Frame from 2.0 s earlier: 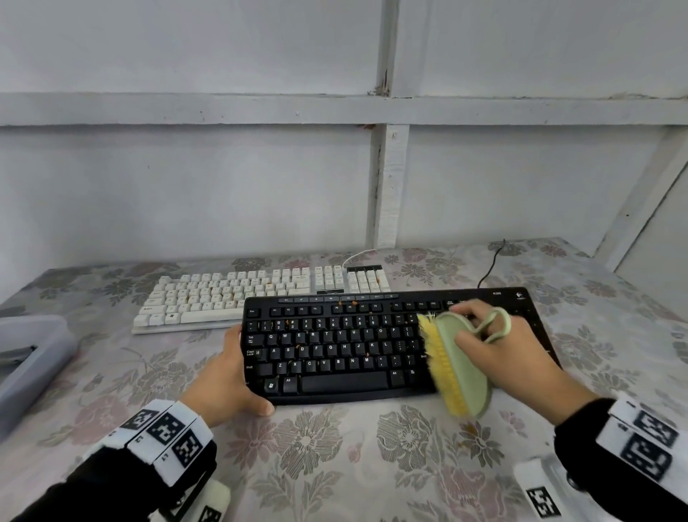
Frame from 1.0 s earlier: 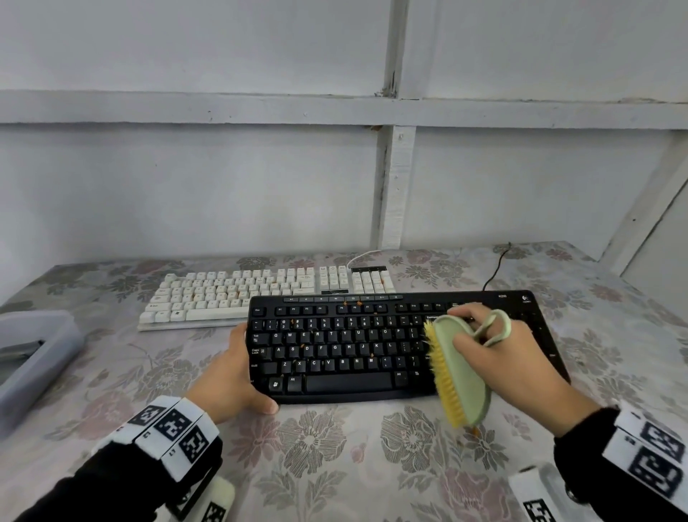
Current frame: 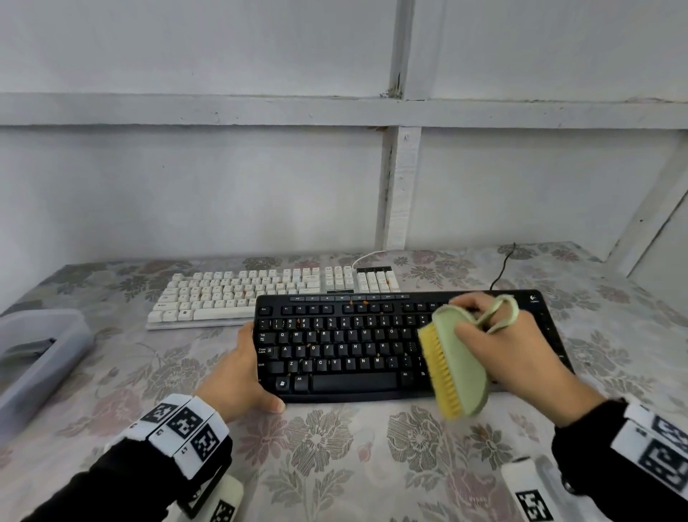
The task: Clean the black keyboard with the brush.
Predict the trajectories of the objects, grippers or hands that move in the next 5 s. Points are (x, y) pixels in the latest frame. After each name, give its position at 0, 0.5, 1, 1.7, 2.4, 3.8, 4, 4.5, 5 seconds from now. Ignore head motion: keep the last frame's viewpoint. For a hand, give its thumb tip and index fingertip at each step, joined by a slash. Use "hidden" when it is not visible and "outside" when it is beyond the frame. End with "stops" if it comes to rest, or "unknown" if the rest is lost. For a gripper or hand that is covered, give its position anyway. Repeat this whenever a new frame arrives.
green brush with yellow bristles: (456, 360) (439, 362) (427, 303) (438, 336) (431, 330) (425, 380) (413, 315) (427, 380) (412, 313)
left hand: (285, 407)/(267, 319) (285, 408)/(266, 320) (286, 408)/(265, 319) (285, 408)/(267, 321) (286, 407)/(267, 320) (287, 406)/(268, 320) (287, 406)/(267, 320) (285, 406)/(269, 331) (271, 408)/(265, 342)
right hand: (453, 318)/(441, 310) (437, 334)/(426, 320) (430, 269)/(419, 253) (435, 290)/(425, 288) (432, 288)/(423, 283) (420, 344)/(411, 336) (418, 285)/(409, 267) (421, 343)/(408, 334) (417, 286)/(407, 265)

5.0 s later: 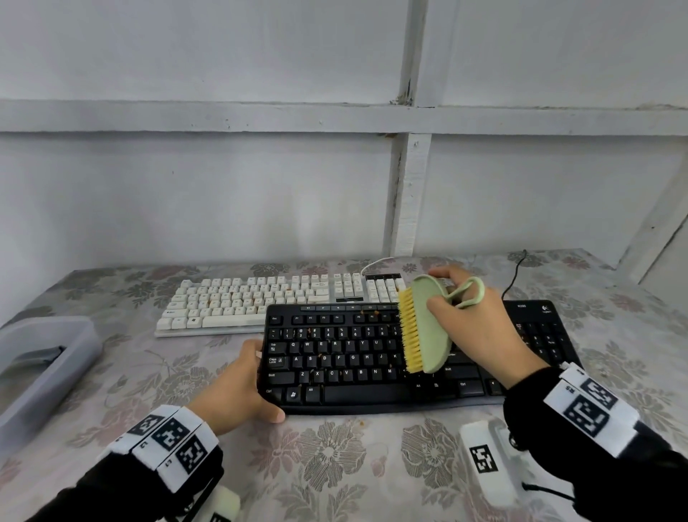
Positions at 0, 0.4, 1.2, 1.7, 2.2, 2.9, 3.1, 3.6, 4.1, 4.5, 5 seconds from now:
green brush with yellow bristles: (427, 324) (432, 377) (415, 375) (412, 318) (431, 385) (438, 404) (432, 341) (403, 379) (394, 308) (405, 402) (389, 361)
right hand: (431, 296)/(421, 274) (431, 352)/(421, 336) (414, 345)/(399, 325) (416, 289)/(404, 270) (427, 344)/(409, 331) (432, 359)/(409, 347) (434, 303)/(419, 284) (405, 348)/(390, 332) (401, 282)/(389, 259) (401, 360)/(385, 348) (390, 332)/(377, 314)

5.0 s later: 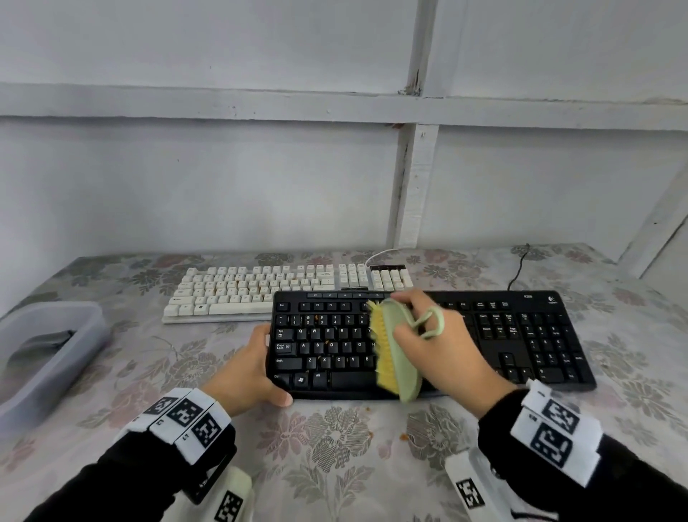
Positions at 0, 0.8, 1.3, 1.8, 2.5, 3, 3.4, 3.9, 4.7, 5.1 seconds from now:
green brush with yellow bristles: (397, 348) (379, 357) (377, 303) (379, 323) (375, 320) (365, 370) (357, 305) (375, 333) (366, 377) (342, 324)
right hand: (397, 320)/(386, 302) (378, 325)/(369, 314) (381, 275)/(376, 259) (380, 288)/(372, 271) (381, 302)/(370, 272) (368, 355)/(354, 322) (358, 288)/(355, 261) (377, 309)/(368, 281) (363, 352)/(351, 328) (339, 302)/(334, 275)

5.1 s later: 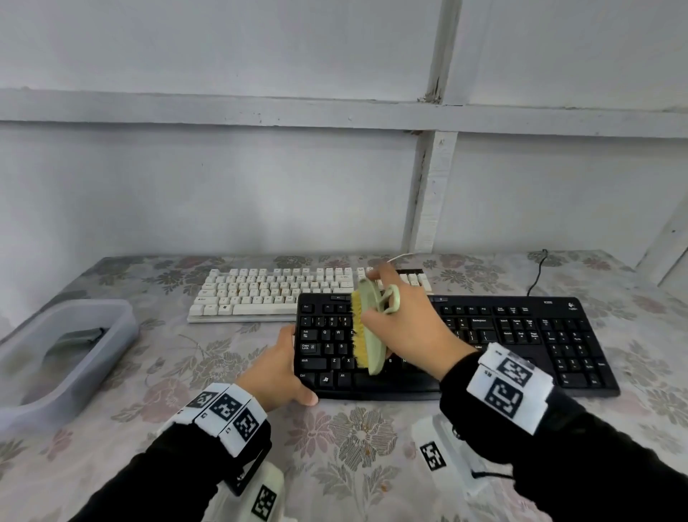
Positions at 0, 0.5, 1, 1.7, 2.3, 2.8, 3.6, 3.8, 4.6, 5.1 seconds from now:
green brush with yellow bristles: (370, 325) (394, 316) (392, 351) (381, 360) (372, 393) (352, 340) (353, 366) (359, 377) (355, 347) (339, 381)
right hand: (367, 304)/(362, 278) (398, 295)/(391, 270) (395, 328)/(386, 303) (376, 330)/(369, 308) (366, 365)/(358, 345) (349, 317)/(346, 297) (349, 350)/(341, 327) (349, 348)/(341, 328) (350, 322)/(346, 299) (333, 359)/(327, 338)

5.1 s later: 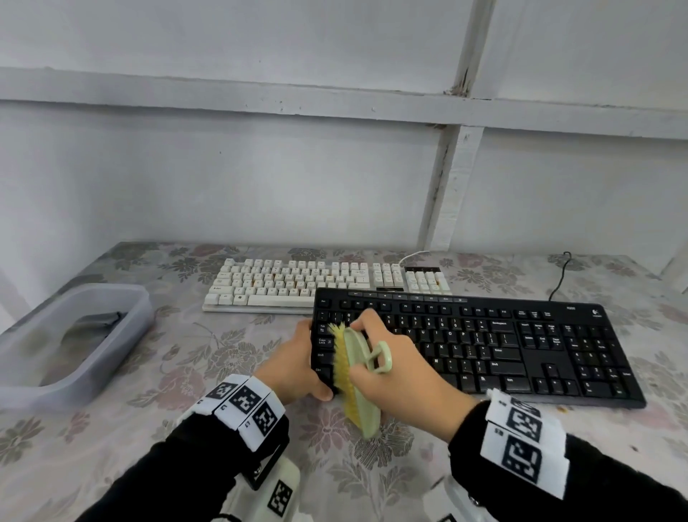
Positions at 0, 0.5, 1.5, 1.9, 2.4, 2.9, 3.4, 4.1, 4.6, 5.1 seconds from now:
green brush with yellow bristles: (358, 379) (356, 332) (354, 384) (344, 322) (352, 304) (357, 376) (358, 363) (362, 286) (367, 286) (367, 282)
right hand: (353, 356)/(347, 335) (354, 310)/(353, 287) (346, 356)/(342, 335) (341, 301)/(339, 276) (358, 284)/(355, 257) (344, 341)/(340, 326) (352, 332)/(348, 314) (353, 261)/(377, 279) (367, 268)/(374, 286) (368, 267)/(368, 278)

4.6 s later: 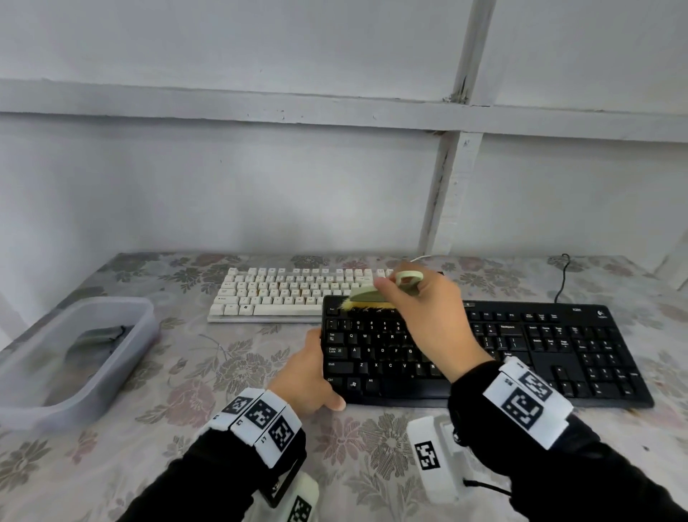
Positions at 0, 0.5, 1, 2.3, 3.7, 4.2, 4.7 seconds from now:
green brush with yellow bristles: (378, 294) (380, 291) (498, 283) (353, 312) (470, 309) (567, 307) (568, 314)
right hand: (378, 276)/(386, 294) (380, 276)/(381, 286) (493, 262)/(496, 277) (347, 300)/(353, 312) (465, 292)/(461, 301) (572, 288)/(579, 306) (590, 297)/(588, 306)

